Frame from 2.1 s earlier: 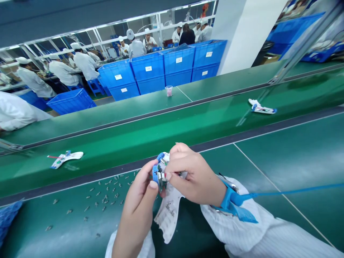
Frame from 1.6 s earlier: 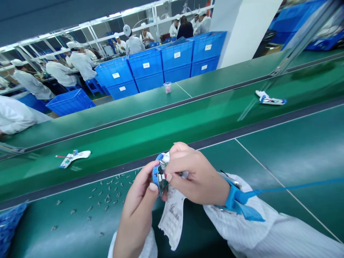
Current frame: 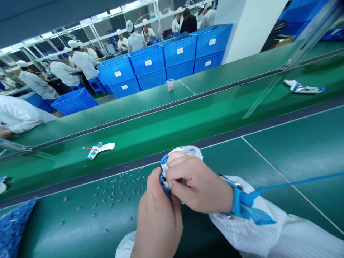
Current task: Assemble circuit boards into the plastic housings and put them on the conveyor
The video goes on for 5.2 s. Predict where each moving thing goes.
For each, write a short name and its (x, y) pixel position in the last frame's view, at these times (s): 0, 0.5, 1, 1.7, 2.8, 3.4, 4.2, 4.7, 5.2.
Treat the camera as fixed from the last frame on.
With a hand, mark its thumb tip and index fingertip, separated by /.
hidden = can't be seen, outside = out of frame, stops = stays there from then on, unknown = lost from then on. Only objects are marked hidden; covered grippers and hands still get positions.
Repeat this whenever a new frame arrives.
white and blue plastic housing with circuit board: (166, 174) (205, 115) (277, 93) stops
white and blue plastic housing with circuit board: (101, 149) (101, 149) (106, 148) (145, 145) hidden (184, 169) (182, 171) hidden hidden
left hand: (170, 189)/(161, 168) (161, 169)/(156, 155) (131, 140)/(126, 140) (130, 147)/(132, 148) (183, 172)/(177, 151) (159, 168)/(162, 157) (157, 165)/(150, 150) (164, 172)/(159, 153) (168, 174)/(166, 154)
right hand: (173, 180)/(189, 191) (215, 115)/(215, 112) (189, 133)/(186, 135) (181, 141)/(182, 147) (201, 137)/(187, 137) (175, 149)/(161, 135) (174, 153)/(174, 168) (179, 168)/(186, 183) (186, 171)/(196, 184)

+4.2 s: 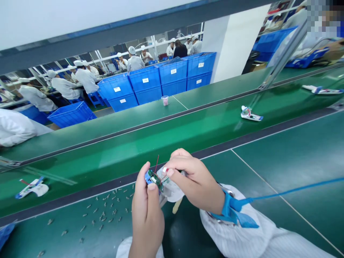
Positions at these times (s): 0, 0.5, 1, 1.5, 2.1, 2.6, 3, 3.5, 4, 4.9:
white and blue plastic housing with circuit board: (166, 183) (175, 180) (183, 169) (186, 162) (171, 179) (162, 176) (196, 127) stops
white and blue plastic housing with circuit board: (33, 188) (33, 188) (33, 188) (33, 188) (33, 188) (33, 188) (33, 188) (83, 166) (170, 166) (178, 166)
left hand: (150, 179)/(145, 164) (157, 186)/(153, 167) (161, 189)/(160, 168) (165, 192)/(163, 167) (172, 202)/(165, 180) (169, 170)/(164, 156) (144, 141)/(139, 135) (100, 163)/(95, 163) (148, 188)/(153, 180) (174, 180)/(162, 166)
right hand: (166, 167)/(166, 182) (170, 182)/(177, 197) (177, 185)/(187, 198) (176, 184)/(185, 196) (176, 191)/(189, 199) (190, 153)/(187, 157) (182, 169)/(176, 165) (176, 169)/(171, 168) (188, 140)/(171, 145) (187, 142)/(182, 148)

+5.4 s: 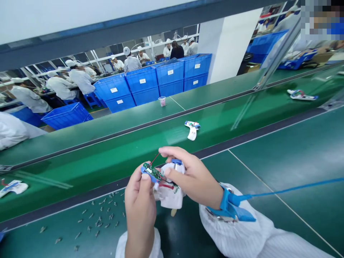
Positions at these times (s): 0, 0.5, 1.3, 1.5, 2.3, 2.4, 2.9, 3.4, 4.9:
white and blue plastic housing with circuit board: hidden (148, 189) (152, 191) (156, 190) (169, 181) (170, 181) (170, 182) (167, 183) (197, 130)
white and blue plastic housing with circuit board: (13, 188) (13, 188) (13, 188) (13, 188) (13, 188) (13, 188) (13, 188) (13, 188) (82, 165)
left hand: (148, 169)/(149, 162) (148, 169)/(150, 163) (142, 170)/(144, 162) (148, 174)/(150, 163) (160, 181)/(165, 169) (160, 181)/(164, 169) (162, 183)/(164, 169) (177, 195)/(168, 168) (104, 160)/(98, 160)
right hand: (165, 169)/(157, 151) (161, 184)/(145, 179) (165, 164)/(164, 174) (166, 166)/(167, 180) (170, 178)/(178, 194) (170, 177)/(178, 192) (172, 177)/(181, 194) (173, 184)/(183, 201) (170, 176)/(169, 179)

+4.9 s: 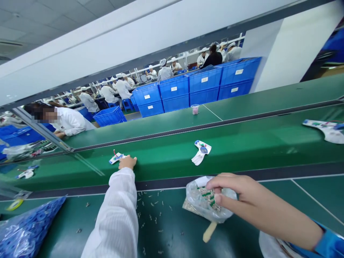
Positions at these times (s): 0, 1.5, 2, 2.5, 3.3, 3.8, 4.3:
white and blue plastic housing with circuit board: (118, 158) (221, 187) (217, 193) (211, 217) (207, 218) (201, 225) (205, 214)
left hand: (136, 157)/(130, 156) (203, 207)/(208, 189) (208, 213)/(217, 200) (199, 207)/(202, 188) (189, 196)/(193, 186) (190, 196)/(193, 186) (203, 198)/(195, 183)
right hand: (212, 192)/(208, 195) (247, 174)/(221, 173) (219, 162)/(210, 180) (207, 195)/(190, 185) (203, 204)/(202, 209) (196, 205)/(201, 212) (204, 186)/(209, 196)

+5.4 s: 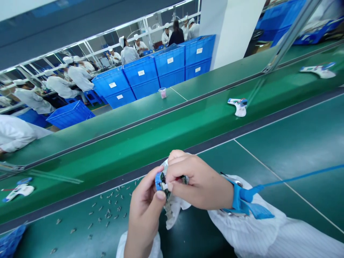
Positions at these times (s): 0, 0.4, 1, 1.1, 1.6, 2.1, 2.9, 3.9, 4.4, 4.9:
white and blue plastic housing with circuit board: (169, 189) (170, 187) (162, 176) (162, 175) (160, 176) (160, 178) (166, 189) (161, 208) (162, 200) (154, 165)
left hand: (160, 187)/(160, 168) (165, 187)/(162, 165) (167, 186)/(154, 171) (166, 185)/(153, 171) (164, 189)/(151, 173) (163, 192)/(151, 176) (170, 188)/(159, 170) (175, 206)/(156, 189) (187, 208)/(155, 174) (157, 179)/(158, 177)
right hand: (172, 181)/(183, 193) (174, 181)/(187, 190) (168, 177)/(178, 190) (167, 177)/(176, 190) (168, 177)/(173, 192) (169, 184)/(175, 200) (169, 178)/(168, 189) (176, 195)/(182, 214) (175, 187)/(179, 202) (197, 134)/(193, 136)

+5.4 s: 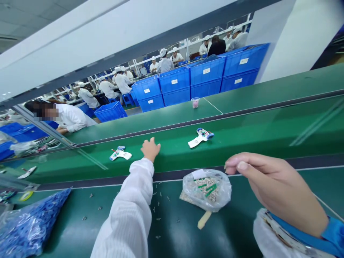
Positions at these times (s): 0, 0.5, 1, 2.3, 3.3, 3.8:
white and blue plastic housing with circuit board: (120, 154) (124, 150) (185, 156) (206, 192) (218, 238) outside
left hand: (160, 143)/(154, 139) (131, 151)/(129, 152) (164, 173)/(158, 178) (196, 192)/(190, 176) (234, 244)/(225, 223) outside/(249, 257)
right hand: (230, 159)/(226, 167) (209, 175)/(206, 184) (217, 145)/(196, 152) (202, 186)/(198, 181) (197, 195)/(204, 213) unknown

